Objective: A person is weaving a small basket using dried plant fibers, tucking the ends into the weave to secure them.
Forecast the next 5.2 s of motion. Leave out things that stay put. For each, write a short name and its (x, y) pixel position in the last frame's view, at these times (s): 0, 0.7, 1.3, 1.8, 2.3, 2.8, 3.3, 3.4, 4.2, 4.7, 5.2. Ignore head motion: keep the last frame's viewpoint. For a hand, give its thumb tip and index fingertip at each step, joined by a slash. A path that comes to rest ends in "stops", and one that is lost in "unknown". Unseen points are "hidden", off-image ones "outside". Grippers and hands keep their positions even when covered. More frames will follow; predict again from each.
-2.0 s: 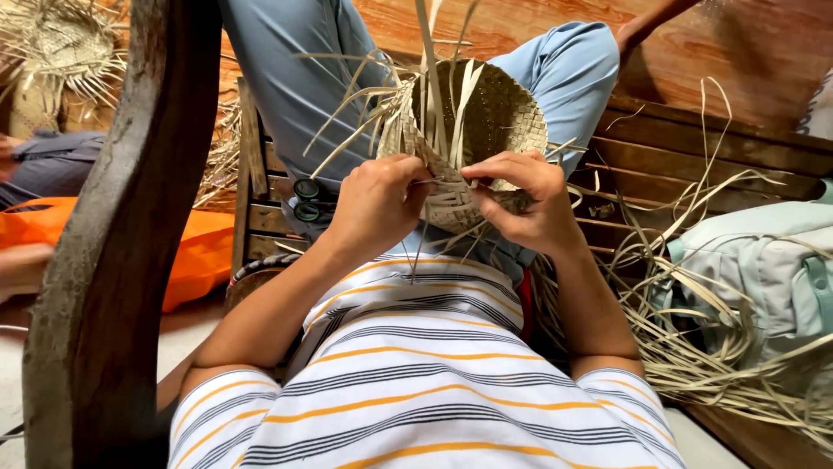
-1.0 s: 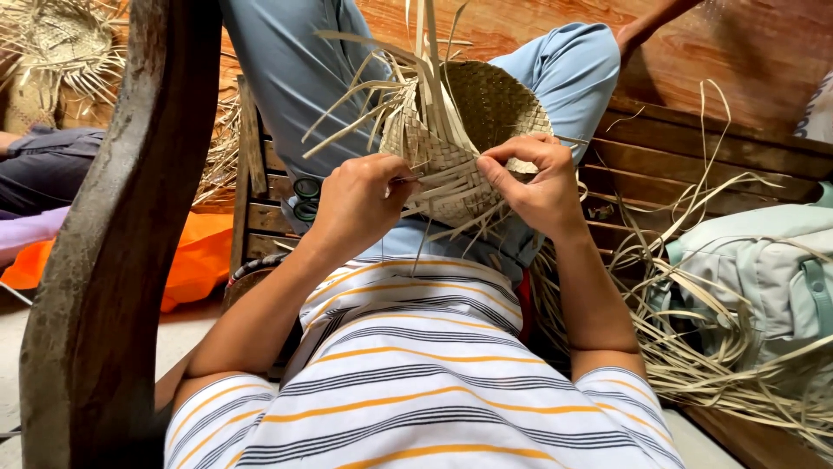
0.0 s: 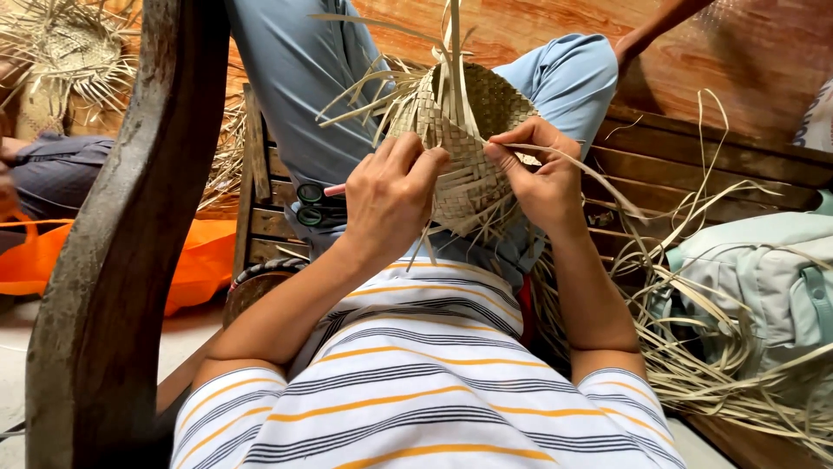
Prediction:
small woven fiber basket: (469, 146) (462, 146) (470, 148) (465, 151) (456, 151) (451, 146) (452, 143) (451, 144) (456, 143) (458, 148) (466, 141)
pink-handled weaving tool: (341, 189) (349, 171) (373, 152) (380, 158) (364, 156) (339, 145) (350, 165) (350, 166) (342, 160) (356, 138) (361, 133)
left hand: (440, 157)/(441, 164) (440, 151)/(445, 165) (497, 174)/(491, 139) (516, 105)/(523, 104) (506, 110)/(499, 114) (434, 157)/(428, 156) (426, 170)/(435, 167) (426, 172)/(437, 169) (420, 181)/(450, 169) (441, 173)/(441, 173) (454, 152)/(438, 158)
right hand: (488, 145)/(498, 142) (484, 151)/(507, 118) (483, 154)/(493, 130) (491, 147)/(491, 170) (511, 170)/(535, 115) (497, 180)/(506, 179) (490, 176)/(499, 177) (493, 174)/(501, 175) (487, 177)/(493, 180) (464, 178)/(474, 181) (469, 166)/(486, 167)

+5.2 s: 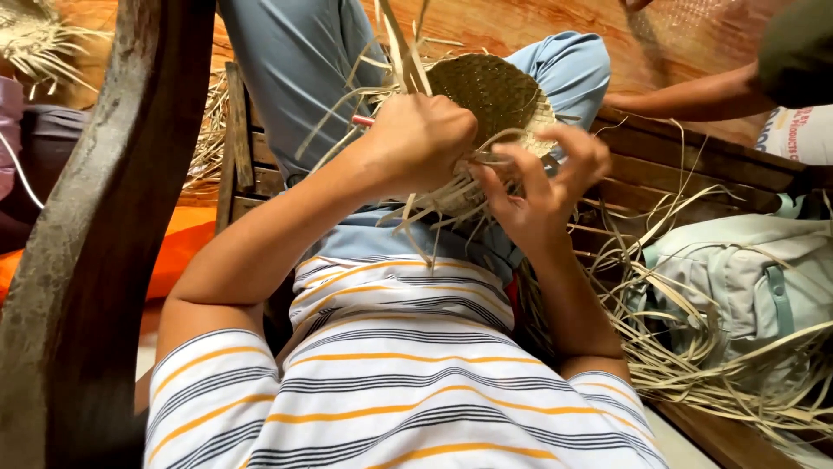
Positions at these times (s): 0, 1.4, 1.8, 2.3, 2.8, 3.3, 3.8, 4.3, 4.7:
small woven fiber basket: (474, 135) (493, 115) (495, 114) (499, 88) (474, 193) (484, 171) (466, 154) (462, 150) (460, 151)
pink-handled weaving tool: (364, 122) hidden hidden hidden (509, 169) (445, 174) (392, 178) (347, 182) (330, 179)
left hand: (459, 146)/(442, 152) (495, 110)/(473, 110) (507, 116)/(488, 118) (484, 82)/(474, 87) (489, 163)/(490, 158) (487, 173)/(487, 171) (445, 166)/(435, 163) (431, 179)/(439, 177) (422, 178)/(423, 176)
right hand: (478, 161)/(495, 163) (486, 150)/(503, 130) (501, 146)/(513, 129) (432, 223)/(434, 209) (501, 183)/(496, 171) (474, 180)/(474, 177) (489, 149)/(489, 165) (482, 157)/(486, 177) (460, 169)/(482, 185)

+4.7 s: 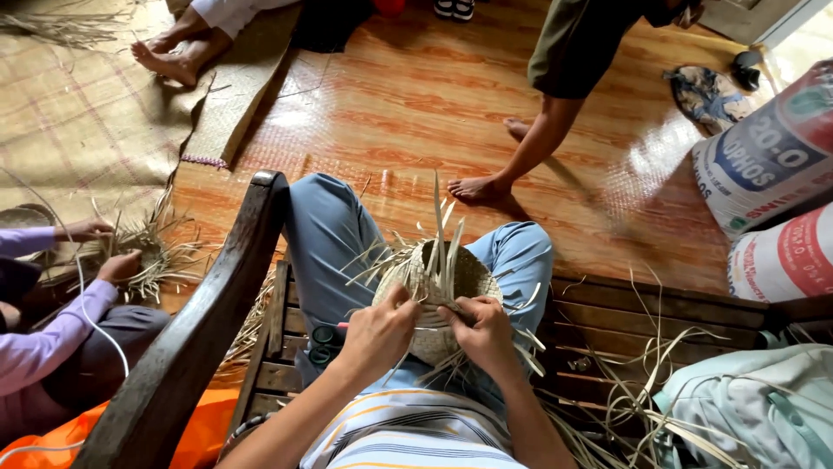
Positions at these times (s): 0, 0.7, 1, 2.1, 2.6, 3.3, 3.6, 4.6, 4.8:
small woven fiber basket: (439, 300) (429, 298) (414, 304) (443, 267) (460, 268) (452, 272) (447, 269) (439, 263) (436, 265)
pink-handled weaving tool: (345, 326) (349, 333) (358, 322) (388, 282) (377, 291) (371, 287) (365, 283) hidden hidden
left hand: (413, 321)/(413, 320) (427, 336)/(413, 334) (427, 312)/(411, 323) (465, 265)/(458, 266) (450, 278)/(450, 277) (436, 275)/(440, 278) (429, 274)/(437, 274) (421, 265)/(415, 265) (428, 281)/(410, 288)
right hand: (441, 313)/(460, 324) (430, 338)/(452, 333) (419, 307)/(437, 316) (470, 270)/(477, 274) (490, 261)/(495, 269) (468, 274)/(480, 257) (471, 267)/(476, 254) (454, 249)/(462, 229) (440, 273)/(465, 237)

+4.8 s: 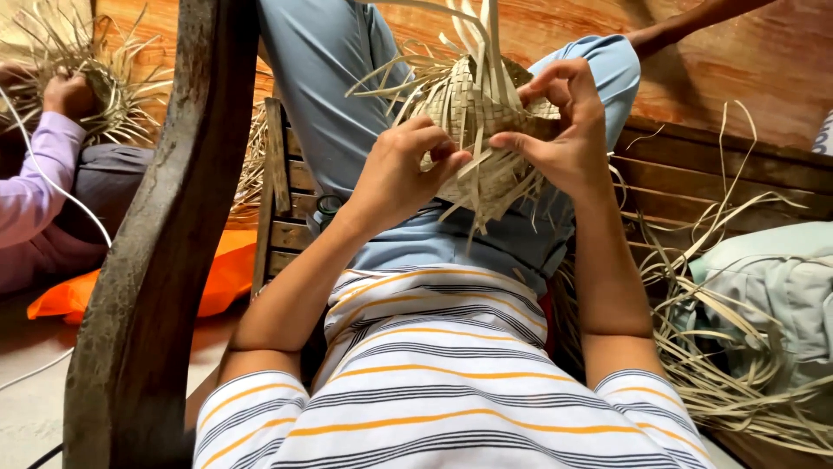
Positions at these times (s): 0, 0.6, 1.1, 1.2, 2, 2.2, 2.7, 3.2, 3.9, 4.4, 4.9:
small woven fiber basket: (484, 133) (483, 139) (479, 135) (479, 137) (478, 136) (476, 143) (477, 135) (471, 137) (466, 145) stops
pink-handled weaving tool: hidden (350, 170) (377, 174) (376, 173) (384, 185) (389, 176) (409, 149) (395, 163) (379, 176) (394, 178) hidden
left hand: (470, 156)/(443, 165) (463, 132)/(453, 147) (473, 167)/(483, 150) (473, 165)/(482, 151) (486, 158)/(480, 166) (477, 166)/(485, 160) (518, 197)/(505, 155) (532, 195)/(513, 168) (489, 147)/(484, 157) (511, 187)/(517, 191) (468, 160)/(450, 165)
right hand: (489, 145)/(536, 87) (508, 139)/(524, 131) (515, 146)/(525, 129) (519, 151)/(522, 130) (516, 153)/(536, 129) (521, 157)/(542, 130) (587, 124)/(568, 107) (560, 134)/(547, 125) (520, 163)/(515, 147) (521, 204)/(527, 210) (541, 172)/(541, 181)

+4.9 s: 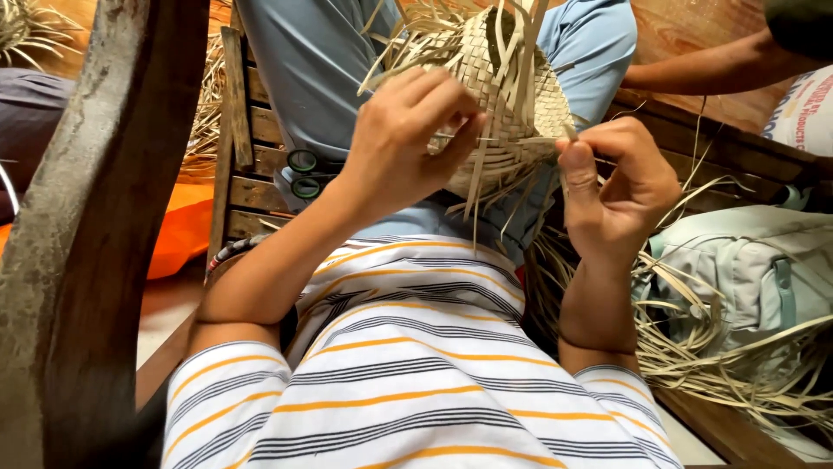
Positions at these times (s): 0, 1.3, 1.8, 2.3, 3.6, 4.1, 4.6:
small woven fiber basket: (484, 102) (481, 103) (471, 106) (476, 106) (519, 101) (516, 98) (507, 96)
left hand: (487, 118)/(466, 123) (441, 142)/(488, 132) (499, 130)/(498, 93) (491, 123)/(515, 118) (519, 104)/(529, 84) (522, 105)/(535, 102) (508, 66)/(493, 69)
right hand: (568, 138)/(564, 148) (527, 149)/(530, 166) (510, 145)/(525, 147) (505, 142)/(527, 148) (415, 186)/(413, 188) (540, 125)/(542, 110) (542, 109)/(551, 107)

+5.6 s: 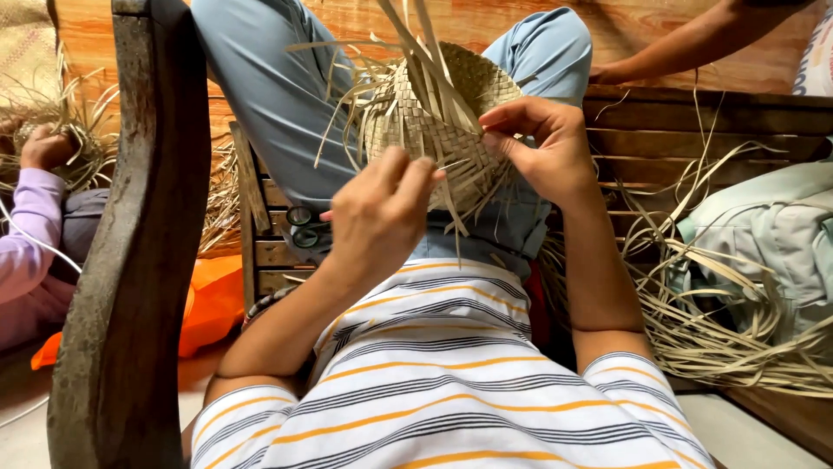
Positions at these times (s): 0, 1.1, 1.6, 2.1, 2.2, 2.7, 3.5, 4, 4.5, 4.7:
pink-handled weaving tool: (327, 215) (352, 186) hidden hidden hidden (416, 185) stops
black and green scissors: (310, 228) (310, 228) (310, 228) (310, 228) (310, 228) (310, 228) (310, 228) (310, 228) (337, 212) (326, 209)
left hand: (437, 172)/(431, 161) (434, 156)/(455, 151) (455, 149)/(458, 151) (467, 115)/(442, 85) (457, 108)/(445, 95) (352, 71)/(344, 77) (454, 138)/(444, 137) (358, 207)/(356, 211) (303, 230)/(319, 211) (303, 240)/(313, 211)
right hand: (482, 139)/(485, 120) (478, 146)/(485, 126) (466, 149)/(473, 132) (463, 112)/(463, 114) (464, 113)/(464, 117) (480, 111)/(488, 94) (522, 104)/(530, 107) (546, 116)/(548, 118) (588, 66)/(593, 72) (577, 62)/(582, 61)

